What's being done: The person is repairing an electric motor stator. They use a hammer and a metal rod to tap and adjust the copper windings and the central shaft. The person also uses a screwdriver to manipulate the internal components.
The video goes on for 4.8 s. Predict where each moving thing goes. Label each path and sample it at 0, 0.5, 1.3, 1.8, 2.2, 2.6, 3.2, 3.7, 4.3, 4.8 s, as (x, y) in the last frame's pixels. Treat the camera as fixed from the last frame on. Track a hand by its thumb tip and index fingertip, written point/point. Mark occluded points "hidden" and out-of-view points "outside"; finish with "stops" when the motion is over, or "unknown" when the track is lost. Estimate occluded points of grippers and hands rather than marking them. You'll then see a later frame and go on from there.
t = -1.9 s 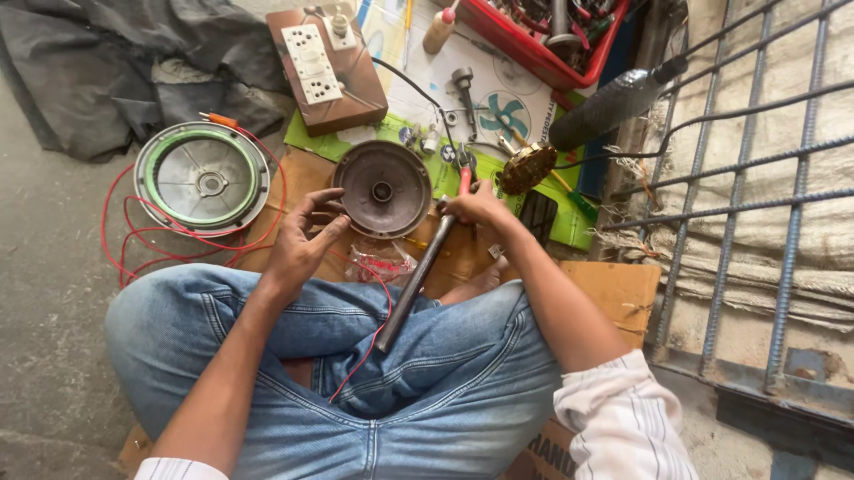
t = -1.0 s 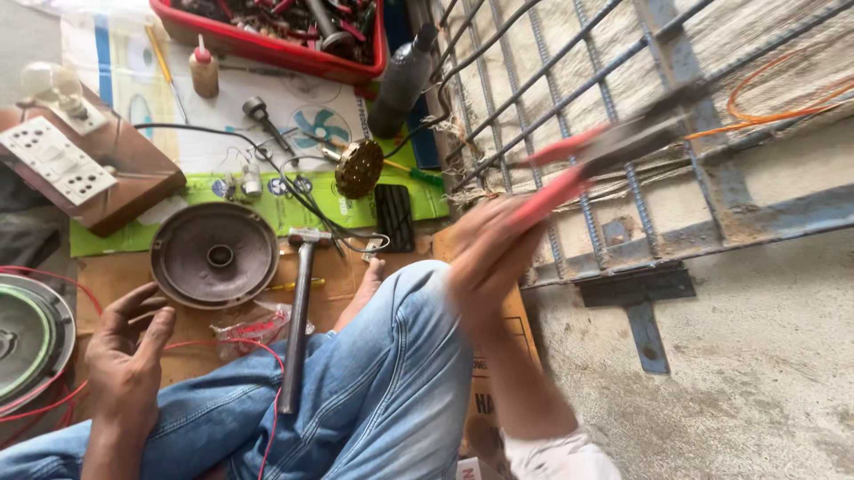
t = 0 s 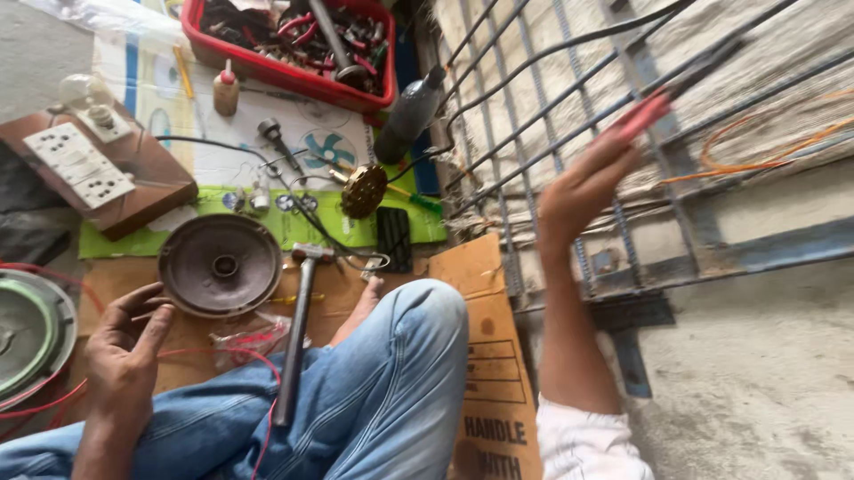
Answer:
red-handled pliers: (660, 101) (597, 129) (134, 417) (196, 401) (189, 395) (517, 220) (656, 187) (635, 203) (413, 258) (337, 257)
left hand: (167, 313)/(158, 290) (181, 303)/(164, 275) (204, 325)/(235, 334) (212, 316)/(239, 342) (215, 324)/(260, 345) (69, 316)/(121, 312) (68, 308)/(115, 308) (84, 302)/(126, 307) (84, 303)/(116, 308) (76, 316)/(103, 324)
right hand: (613, 141)/(611, 136) (549, 189)/(576, 161) (272, 373)/(271, 354) (303, 348)/(267, 338) (210, 404)/(214, 413) (544, 235)/(501, 233) (653, 138)/(612, 158) (628, 203)/(591, 207) (445, 218)/(420, 236) (309, 286)/(322, 287)

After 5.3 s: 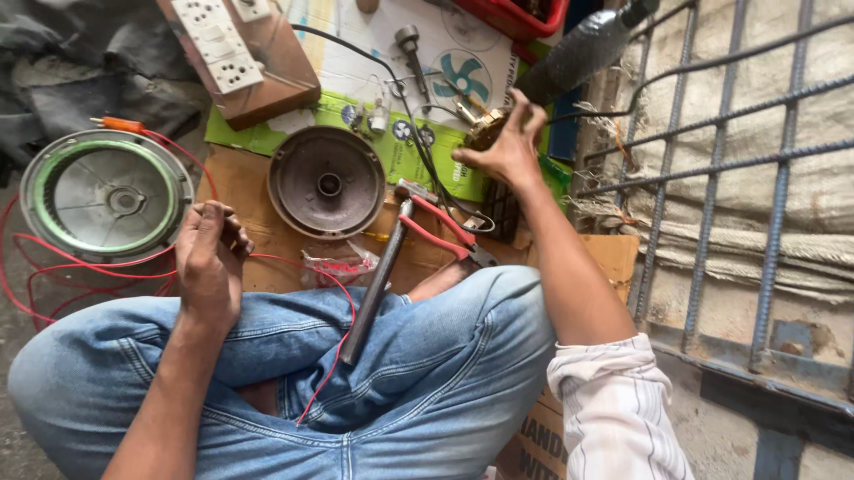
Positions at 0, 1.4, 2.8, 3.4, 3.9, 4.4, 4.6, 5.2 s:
copper-wound stator with shaft: (488, 131) (460, 233) (545, 206) (531, 199) (499, 215) (454, 216) (415, 213) (243, 207)
silver motor housing with green ring: (107, 197) (107, 197) (360, 149) (350, 151) stops
red wire with orange plug: (73, 271) (73, 271) (73, 271) (113, 266) (86, 385) outside stops
left hand: (207, 206)/(219, 214) (4, 215)/outside (339, 160)/(296, 122) outside unknown
right hand: (455, 158)/(513, 86) (551, 197)/(412, 168) (620, 199)/(500, 161) (613, 196)/(525, 161) (578, 197)/(490, 147) (506, 240)/(482, 215) (442, 256)/(436, 200) (358, 217)/(370, 169)

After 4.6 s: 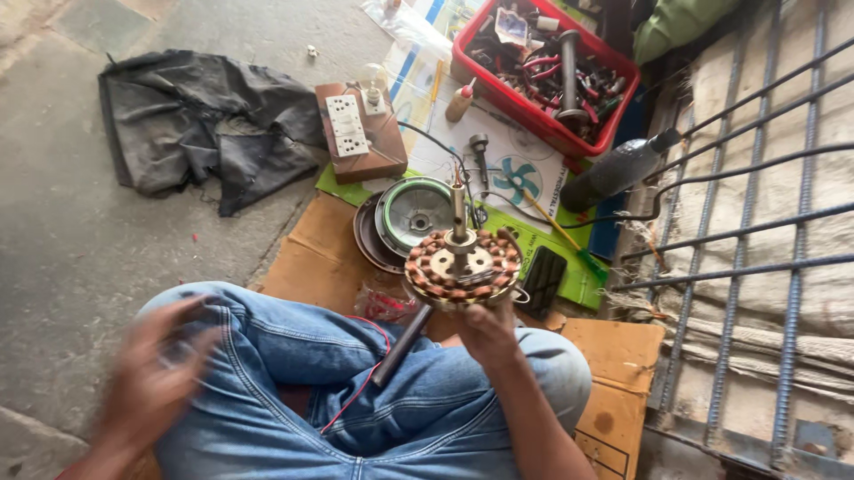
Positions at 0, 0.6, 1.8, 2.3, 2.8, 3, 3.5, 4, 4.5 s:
copper-wound stator with shaft: (462, 267) (362, 243) (363, 258) (363, 264) (357, 261) (355, 260) (352, 253) stops
left hand: (219, 332)/(198, 290) (312, 237)/(378, 228) (315, 237)/(384, 224) (318, 243)/(389, 227) (306, 251)/(384, 224) (303, 254)/(382, 223) (328, 261)/(370, 214) (317, 258)/(369, 214) (312, 247)/(369, 214)
right hand: (477, 316)/(480, 269) (416, 264)/(432, 232) (423, 222)/(421, 206) (441, 253)/(431, 245) (440, 276)/(439, 260) (439, 270)/(447, 262) (443, 261)/(441, 248) (451, 261)/(445, 245) (441, 254)/(448, 243)

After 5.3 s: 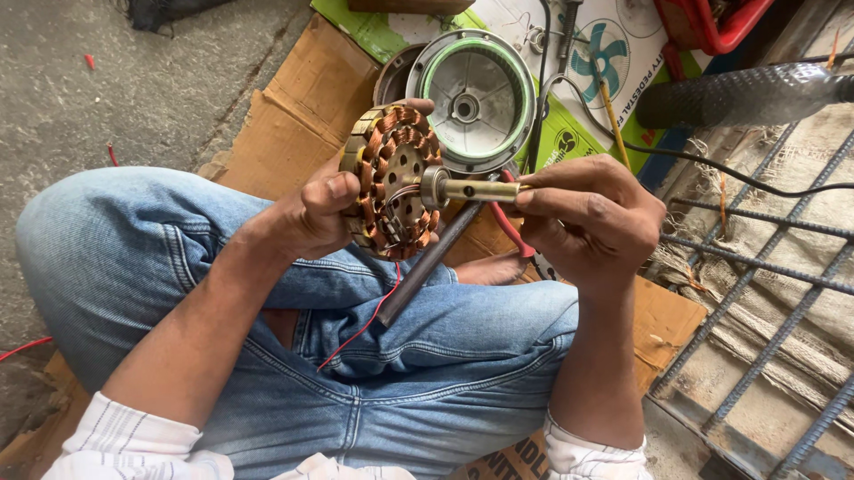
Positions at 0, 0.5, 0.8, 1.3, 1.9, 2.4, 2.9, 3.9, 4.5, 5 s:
copper-wound stator with shaft: (394, 181) (390, 167) (390, 167) (387, 174) (388, 172) (390, 180) (384, 180) (386, 188) (368, 181) (380, 178)
left hand: (343, 185)/(422, 108) (381, 180)/(408, 81) (382, 182)/(413, 84) (382, 190)/(412, 92) (349, 167)/(411, 106) (328, 171)/(420, 109) (344, 162)/(424, 149) (306, 137)/(417, 145) (322, 117)/(407, 141) (319, 117)/(419, 104)
right hand: (510, 208)/(524, 188) (521, 182)/(517, 156) (525, 199)/(520, 166) (519, 201)/(518, 182) (531, 185)/(523, 161) (518, 201)/(529, 179) (513, 211)/(515, 188) (495, 241)/(482, 208) (480, 225)/(477, 214) (487, 196)/(473, 176)

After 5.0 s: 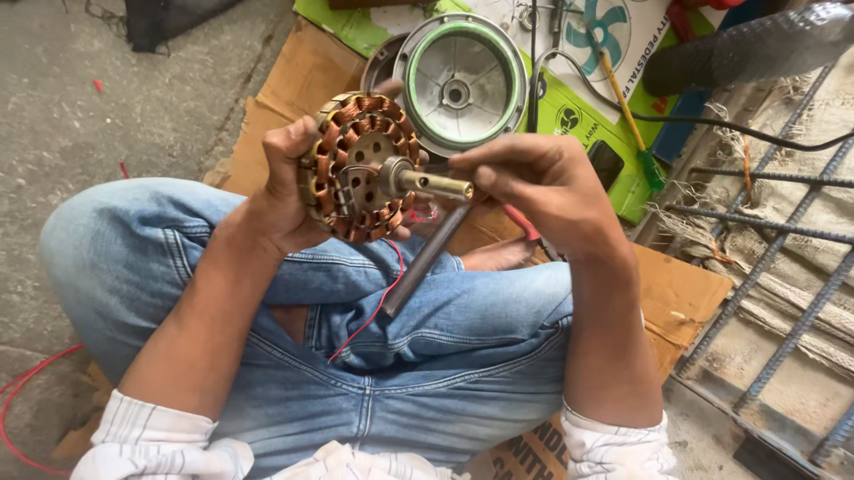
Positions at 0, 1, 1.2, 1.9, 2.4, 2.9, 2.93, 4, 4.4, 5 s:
copper-wound stator with shaft: (363, 167) (304, 97) (311, 97) (305, 94) (306, 94) (312, 94) (311, 94) (321, 105) (326, 110) (326, 117)
small clear plastic bag with red print: (422, 212) (394, 204) (388, 204) hidden hidden hidden hidden hidden hidden hidden
small yellow screwdriver: hidden hidden hidden (417, 188) (417, 188) (407, 188) (404, 189) (375, 127) (385, 91) (482, 121)
left hand: (290, 109)/(399, 91) (204, 56)/(308, 11) (209, 57)/(310, 10) (196, 52)/(314, 20) (207, 54)/(324, 34) (213, 53)/outside (213, 51)/outside (247, 64)/(322, 1) (251, 76)/(338, 38) (290, 90)/(348, 86)
right hand: (476, 177)/(460, 158) (426, 218)/(430, 209) (414, 217)/(414, 194) outside/(830, 36) (448, 205)/(453, 207) (418, 205)/(416, 198) (413, 207)/(411, 199) (491, 157)/(447, 104) (491, 169)/(446, 111) (462, 168)/(439, 125)

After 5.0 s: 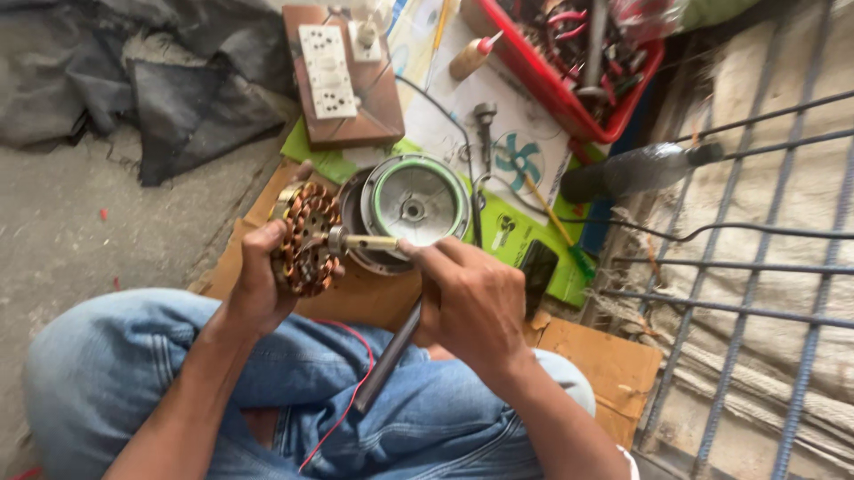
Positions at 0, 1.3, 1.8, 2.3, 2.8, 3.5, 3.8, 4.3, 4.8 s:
copper-wound stator with shaft: (307, 239) (312, 241) (309, 239) (315, 242) (290, 224) (240, 199) (238, 201) (207, 199) (230, 203)
small yellow screwdriver: (430, 260) (424, 268) (441, 281) (450, 272) (442, 269) (324, 298) (333, 296) (351, 318) (351, 318)
left hand: (279, 220)/(326, 214) (265, 210)/(324, 168) (280, 224)/(315, 167) (271, 213)/(325, 169) (286, 214)/(274, 148) (280, 245)/(226, 131) (267, 259)/(241, 136) (231, 255)/(206, 130) (252, 269)/(228, 136)
right hand: (423, 277)/(403, 245) (426, 273)/(409, 244) (433, 280)/(410, 250) (445, 272)/(419, 240) (427, 265)/(411, 235) (326, 311)/(321, 287) (346, 306)/(328, 290) (419, 201)/(407, 189) (479, 209)/(486, 208)

